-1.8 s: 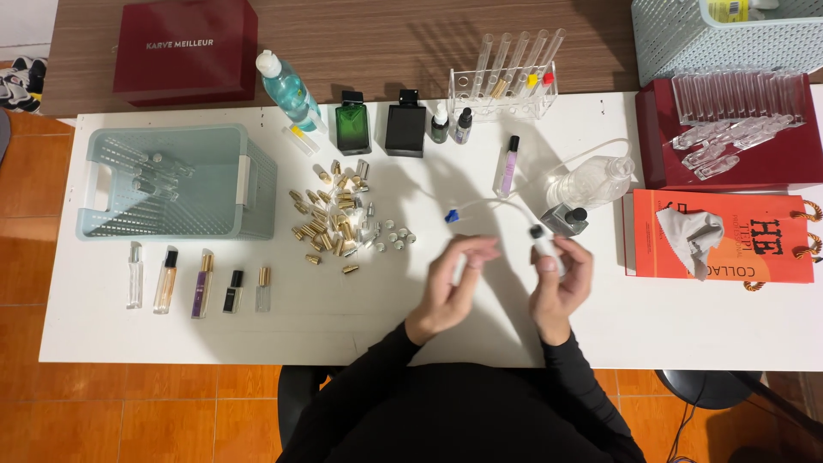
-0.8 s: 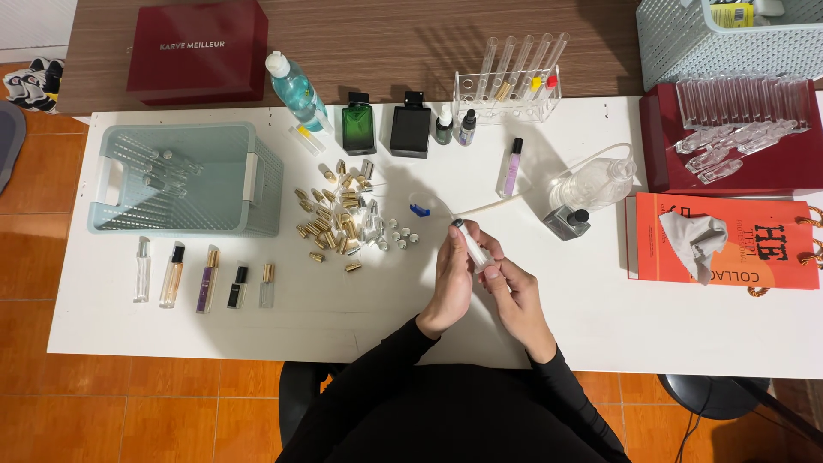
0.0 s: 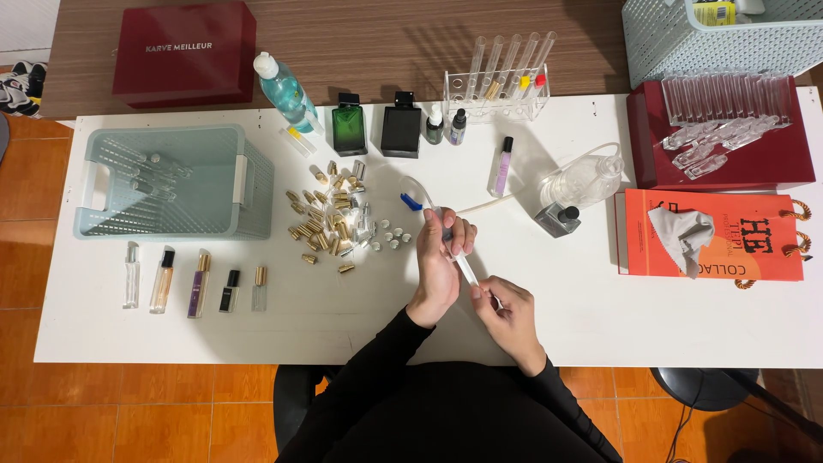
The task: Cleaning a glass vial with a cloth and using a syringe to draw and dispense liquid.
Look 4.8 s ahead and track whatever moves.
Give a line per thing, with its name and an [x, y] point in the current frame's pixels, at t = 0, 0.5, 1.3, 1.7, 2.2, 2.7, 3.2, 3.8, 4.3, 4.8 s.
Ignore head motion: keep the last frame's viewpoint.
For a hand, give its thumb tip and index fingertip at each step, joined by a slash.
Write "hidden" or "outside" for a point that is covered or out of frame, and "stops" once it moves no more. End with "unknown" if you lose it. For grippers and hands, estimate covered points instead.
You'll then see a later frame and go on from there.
plastic syringe: [459, 258] [458, 258] [463, 257] [468, 253] [492, 254] [589, 240] [616, 210] [618, 170] [626, 183] [623, 179]
clear tubing with blue connector: [410, 202] [410, 202] [412, 200] [413, 201] [416, 205] [461, 240] [482, 263] [477, 259] [478, 244] [481, 242]
left hand: [424, 211]/[451, 230] [419, 207]/[447, 227] [424, 206]/[452, 227] [429, 207]/[459, 224] [450, 217]/[485, 221] [534, 290]/[547, 276] [512, 226]/[516, 192] [502, 210]/[492, 206] [506, 211]/[502, 201] [505, 206]/[504, 199]
right hand: [475, 288]/[477, 293] [478, 300]/[481, 303] [486, 298]/[487, 303] [495, 298]/[499, 306] [534, 291]/[540, 275] [606, 261]/[588, 237] [679, 224]/[615, 196] [673, 156]/[620, 164] [765, 168]/[638, 192] [737, 159]/[637, 195]

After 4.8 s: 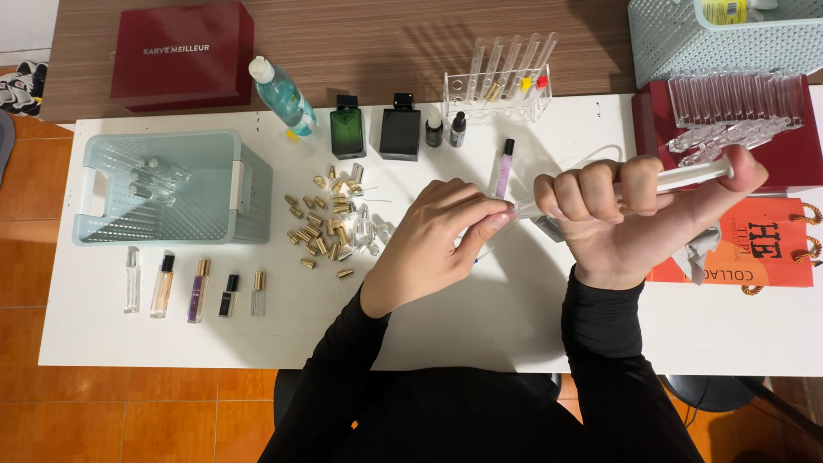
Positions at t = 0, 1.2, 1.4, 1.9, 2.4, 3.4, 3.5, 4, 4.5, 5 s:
plastic syringe: [630, 189] [683, 230] [685, 261] [496, 232] [502, 228] [516, 225] [518, 227] [512, 216] [518, 213] [522, 219]
clear tubing with blue connector: [481, 255] [479, 296] [472, 279] [447, 225] [455, 218] [469, 217] [474, 214] [475, 208] [481, 227] [492, 239]
left hand: [505, 220]/[505, 213] [524, 257]/[530, 270] [486, 235]/[498, 246] [325, 171]/[359, 170] [354, 156]/[336, 109] [464, 198]/[465, 190] [463, 194]/[463, 189] [468, 210]/[469, 196] [476, 232]/[475, 214] [492, 247]/[485, 225]
right hand: [753, 171]/[644, 207] [813, 205]/[698, 255] [721, 294]/[633, 273] [469, 272]/[465, 195] [495, 239]/[480, 215] [483, 241]/[484, 207] [481, 236]/[486, 203] [482, 221]/[486, 205] [479, 238]/[495, 214] [484, 253]/[511, 213]

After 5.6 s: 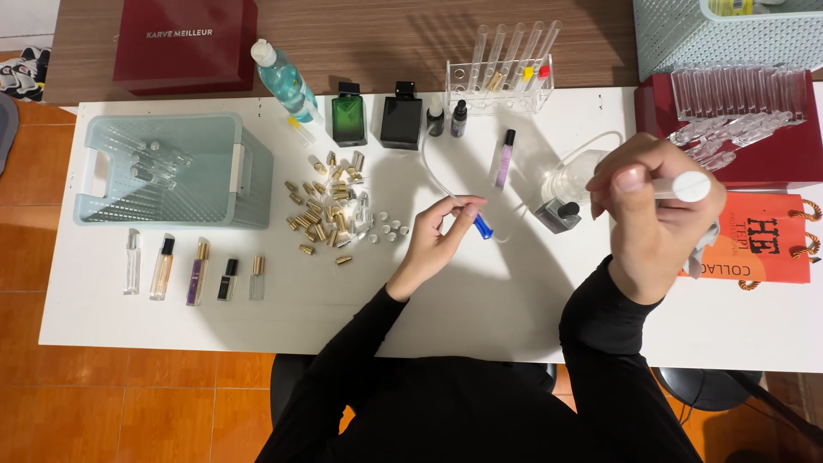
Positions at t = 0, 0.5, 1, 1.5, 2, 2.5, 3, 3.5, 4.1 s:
plastic syringe: [649, 190] [696, 186] [767, 144] [761, 118] [739, 118] [732, 120] [738, 122] [769, 124] outside
left hand: [475, 211]/[483, 203] [480, 221]/[482, 199] [478, 217]/[480, 206] [482, 214]/[486, 192] [475, 210]/[484, 192] [485, 220]/[494, 208] [486, 220]/[495, 214] [493, 222]/[493, 211] [494, 227]/[484, 222]
right hand: [629, 167]/[607, 189] [675, 157]/[656, 179] outside/[794, 189] outside/[756, 158] outside/[749, 155] outside/[757, 148] outside/[753, 159] outside/[775, 170] outside

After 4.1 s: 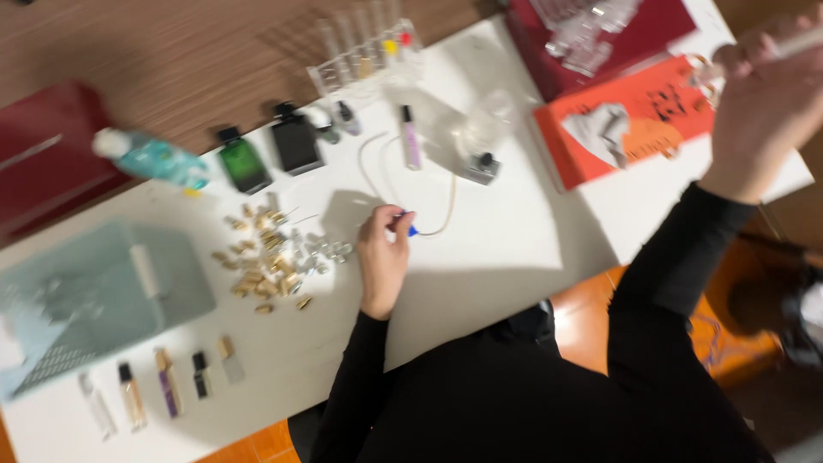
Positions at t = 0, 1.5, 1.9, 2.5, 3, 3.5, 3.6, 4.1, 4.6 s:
plastic syringe: [765, 55] [607, 106] [417, 217] [406, 154] [416, 144] [399, 160] [398, 158] [393, 174] [386, 184]
small clear glass vial: hidden hidden [389, 219] [367, 204] [371, 211] [377, 211] [378, 212] stops
left hand: [410, 214]/[399, 214] [421, 223]/[414, 203] [407, 223]/[380, 198] [383, 208]/[365, 191] [382, 216]/[364, 200] [388, 218]/[366, 202] [388, 219]/[368, 202] [392, 222]/[373, 206] [392, 222]/[373, 207]
right hand: [789, 32]/[765, 45] [576, 83]/[589, 71] [407, 218]/[392, 197] [403, 158]/[387, 149] [453, 78]/[448, 161] [423, 91]/[431, 164] [418, 93]/[429, 164] [402, 122]/[419, 164] [389, 140]/[382, 155]

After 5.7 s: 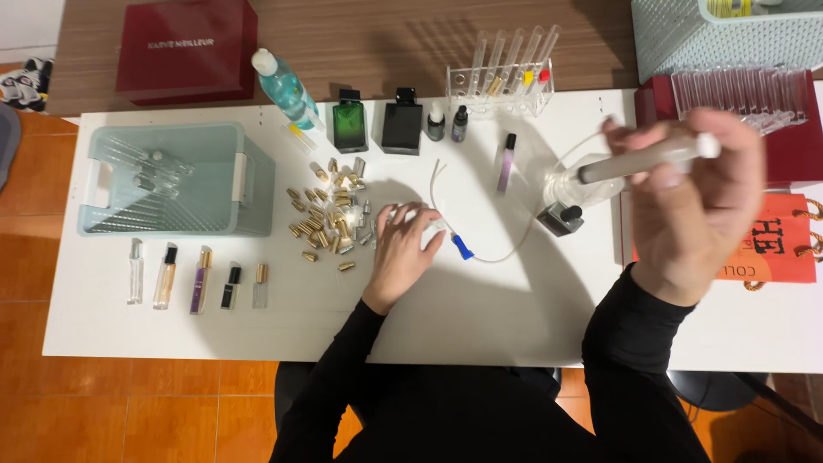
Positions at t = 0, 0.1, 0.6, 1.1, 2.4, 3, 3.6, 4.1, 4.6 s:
plastic syringe: [643, 159] [677, 162] [705, 158] [651, 168] [532, 175] [526, 183] [570, 194] [608, 193] [690, 188]
clear tubing with blue connector: [462, 247] [462, 247] [462, 247] [469, 242] [454, 170] [465, 145] [494, 173] [453, 180] [488, 163]
small clear glass vial: [435, 228] [429, 225] [430, 218] [432, 211] stops
left hand: [442, 232]/[436, 218] [439, 230]/[432, 216] [447, 186]/[431, 176] [464, 166]/[456, 164] [470, 161]/[470, 141] [465, 152]/[470, 143] [488, 184]/[490, 153] [488, 175]/[498, 143] [482, 157]/[492, 167]
right hand: [653, 171]/[681, 142] [693, 166]/[725, 143] [738, 177]/[742, 157] [685, 162]/[712, 133] [516, 188]/[527, 162] [510, 191]/[516, 161] [547, 200]/[556, 167] [587, 195]/[599, 174] [696, 197]/[694, 174]

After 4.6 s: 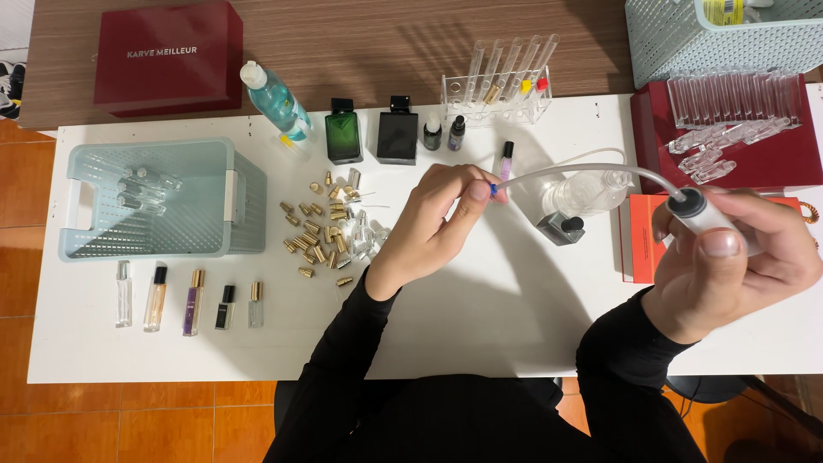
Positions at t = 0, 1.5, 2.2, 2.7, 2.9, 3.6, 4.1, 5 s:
plastic syringe: [707, 223] [716, 217] [521, 206] [505, 208] [496, 212] [484, 225] [500, 225] [678, 233]
clear tubing with blue connector: [492, 189] [502, 190] [425, 175] [411, 171] [420, 159] [418, 146] [420, 155] [490, 258]
left hand: [487, 186]/[496, 192] [495, 207]/[516, 163] [492, 186]/[524, 187] [467, 179]/[510, 198] [464, 178]/[497, 204] [441, 159]/[472, 189] [457, 157]/[494, 184] [519, 260]/[530, 246]
right hand: [716, 236]/[709, 205] [735, 230]/[717, 204] [529, 226]/[554, 188] [519, 240]/[522, 250] [509, 250]/[512, 259] [505, 282]/[515, 300] [523, 291]/[533, 302] [711, 257]/[699, 225]

